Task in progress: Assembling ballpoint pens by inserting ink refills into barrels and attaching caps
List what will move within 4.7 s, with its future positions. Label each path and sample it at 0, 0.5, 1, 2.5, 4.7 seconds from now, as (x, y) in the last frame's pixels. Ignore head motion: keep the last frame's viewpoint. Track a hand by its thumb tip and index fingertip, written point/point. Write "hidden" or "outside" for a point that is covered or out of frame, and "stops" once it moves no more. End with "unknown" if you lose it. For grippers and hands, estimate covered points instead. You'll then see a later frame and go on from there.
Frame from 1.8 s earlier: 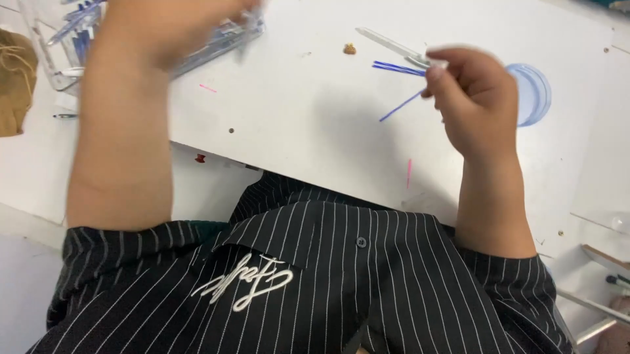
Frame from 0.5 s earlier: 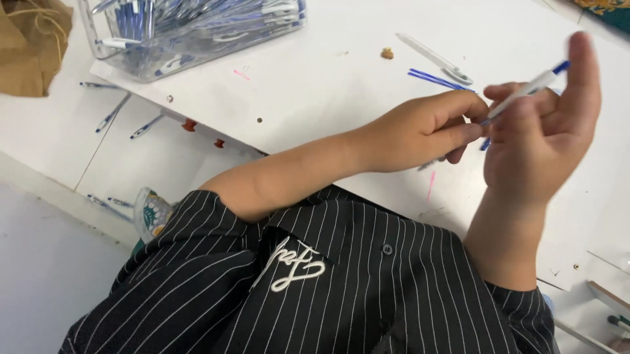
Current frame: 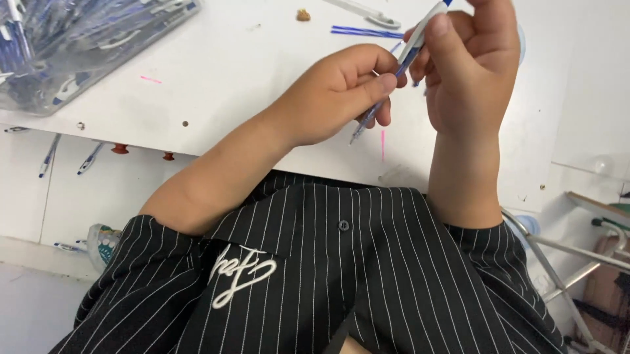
blue and white ballpoint pen: (401, 69) (402, 85) (403, 88) (396, 83) (507, 89)
left hand: (391, 81)/(396, 89) (390, 97)/(395, 104) (387, 103)/(393, 107) (382, 99)/(389, 106) outside
right hand: (434, 21)/outside (471, 20)/(457, 23) (471, 27)/(458, 30) (454, 37)/(436, 29) (486, 64)/(483, 44)

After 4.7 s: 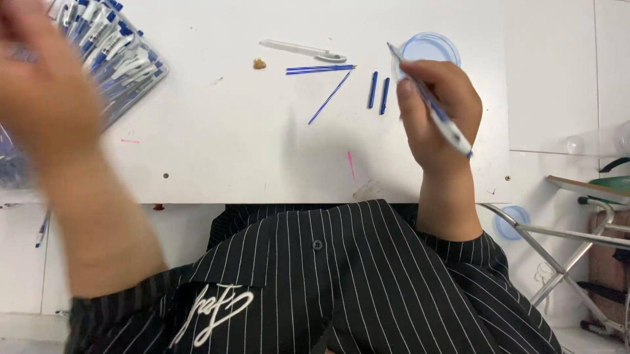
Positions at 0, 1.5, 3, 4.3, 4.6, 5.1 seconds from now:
blue and white ballpoint pen: (430, 100) (384, 97) (451, 80) (411, 65) (328, 107) (325, 90)
clear pen barrel with white clip: hidden (322, 127) (326, 136) (291, 120) (284, 102) (278, 90)
short blue pen plunger: hidden hidden (395, 65) (359, 79) stops
left hand: (52, 2)/(63, 31) (325, 122)/(354, 79) (330, 136)/(363, 89) (296, 116)/(314, 78) (277, 93)/(276, 59) (266, 79)/(257, 50)
right hand: (406, 82)/(402, 66) (354, 76)/(346, 79) (415, 43)/(409, 51) (393, 23)/(384, 21) (324, 95)/(310, 82) (321, 80)/(321, 74)

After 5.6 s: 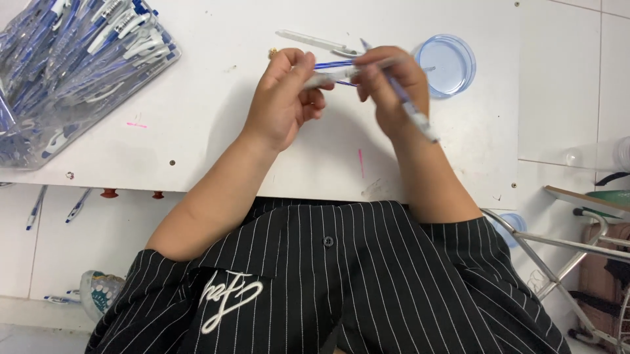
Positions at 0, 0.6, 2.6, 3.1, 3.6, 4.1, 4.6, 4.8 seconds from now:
blue and white ballpoint pen: (399, 91) (505, 65) (352, 32) (437, 45) (453, 45) (416, 74) (405, 78) (407, 76)
clear pen barrel with white clip: (354, 72) (455, 31) (313, 28) stops
clear pen barrel with white clip: hidden hidden hidden hidden hidden (333, 27) (339, 67) (338, 68)
thin blue ink refill: hidden (367, 59) (337, 74) stops
left hand: (312, 58)/(301, 64) (370, 50)/(368, 56) unknown
right hand: (361, 66)/(357, 62) (479, 19)/(462, 27) (335, 15)/(344, 11) (416, 23)/(416, 21) (430, 18)/(429, 17) (383, 45)/(373, 30) (353, 63)/(351, 50) (354, 61)/(350, 52)

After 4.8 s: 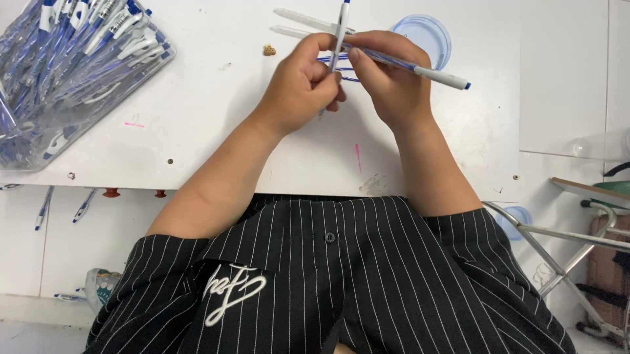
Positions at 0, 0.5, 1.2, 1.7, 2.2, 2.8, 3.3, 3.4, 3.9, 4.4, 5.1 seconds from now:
blue and white ballpoint pen: (406, 65) (425, 45) (419, 56) (406, 68) (437, 55) (411, 60) (370, 103) (390, 92) (437, 55) (506, 47) (459, 41)
clear pen barrel with white clip: (335, 59) (331, 92) (322, 87) (327, 80) (348, 91) (315, 92) (334, 74) (345, 57) (389, 29) (462, 12) (444, 16)
short blue pen plunger: hidden hidden (363, 16) (358, 16) (381, 43) (395, 49) (383, 56) (380, 57) (368, 64) stops
left hand: (338, 78)/(345, 50) (334, 98)/(365, 44) (333, 68)/(351, 31) (335, 68)/(349, 28) (351, 86)/(367, 42) (324, 51)/(341, 44) (293, 31)/(301, 36) (305, 34)/(308, 43) (330, 55)/(341, 52) (328, 58)/(334, 56) (317, 68)/(319, 51)
right hand: (351, 51)/(347, 42) (373, 34)/(363, 40) (371, 43)/(355, 39) (358, 49)/(347, 42) (387, 26)/(381, 18) (384, 53)/(393, 39) (326, 87)/(327, 59) (340, 71)/(339, 52) (403, 13)/(386, 21) outside/(463, 10) outside/(462, 15)

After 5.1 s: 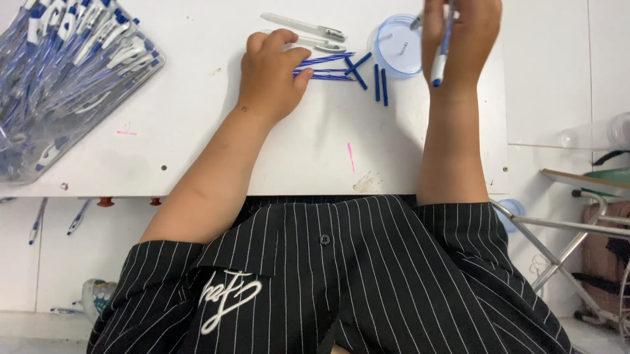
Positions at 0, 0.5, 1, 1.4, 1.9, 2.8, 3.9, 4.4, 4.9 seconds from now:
blue and white ballpoint pen: (446, 37) (318, 21) (409, 19) (424, 37) (451, 50) (395, 70) (407, 57) (409, 58) (409, 48)
clear pen barrel with white clip: (429, 14) (296, 7) (318, 12) stops
clear pen barrel with white clip: hidden hidden hidden hidden hidden (330, 59) (316, 86) (324, 93) (329, 102)
short blue pen plunger: hidden hidden hidden hidden hidden outside (349, 14) (349, 16) (386, 23)
left hand: (308, 69)/(309, 53) (290, 62)/(294, 61) (81, 22)/(69, 39) (83, 40)/(74, 43) outside (335, 56)/(337, 49) (321, 81)/(345, 33) (329, 78)/(340, 25) (330, 100)/(361, 61)
right hand: outside/(447, 12) (320, 16)/(322, 22) outside (401, 14)/(397, 6) (407, 11)/outside (338, 56)/(341, 48) (360, 39)/(341, 31) (382, 19)/(367, 8) (382, 28)/(383, 27)

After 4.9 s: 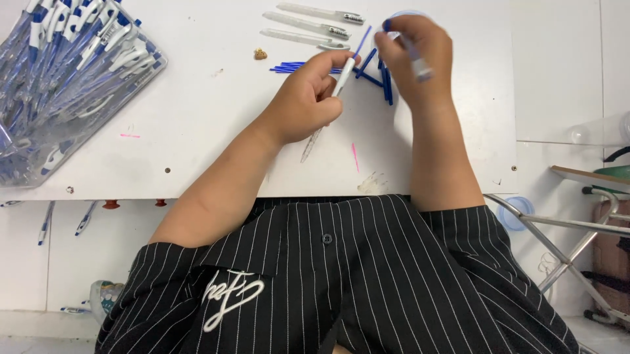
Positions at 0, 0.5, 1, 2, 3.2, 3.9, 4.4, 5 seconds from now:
blue and white ballpoint pen: (411, 51) (413, 57) (350, 90) (458, 82) (397, 44) (377, 82) (359, 78) (389, 66)
clear pen barrel with white clip: (329, 108) (329, 107) (302, 81) (453, 42) (297, 23) (297, 23) hidden hidden
blue and white ballpoint pen: hidden hidden hidden hidden hidden (201, 28) (321, 35) (323, 31)
thin blue ink refill: (362, 41) (362, 33) (350, 55) (333, 87) (317, 81) (317, 81) hidden hidden
left hand: (330, 106)/(362, 66) (334, 99)/(352, 54) (306, 66)/(309, 25) (322, 96)/(326, 76) unknown
right hand: (383, 31)/(385, 29) (353, 39)/(357, 48) (347, 56)/(337, 41) (449, 35)/(450, 45) (373, 21)/(381, 6) (330, 53)/(332, 26) (320, 58)/(322, 53) (340, 46)/(348, 34)

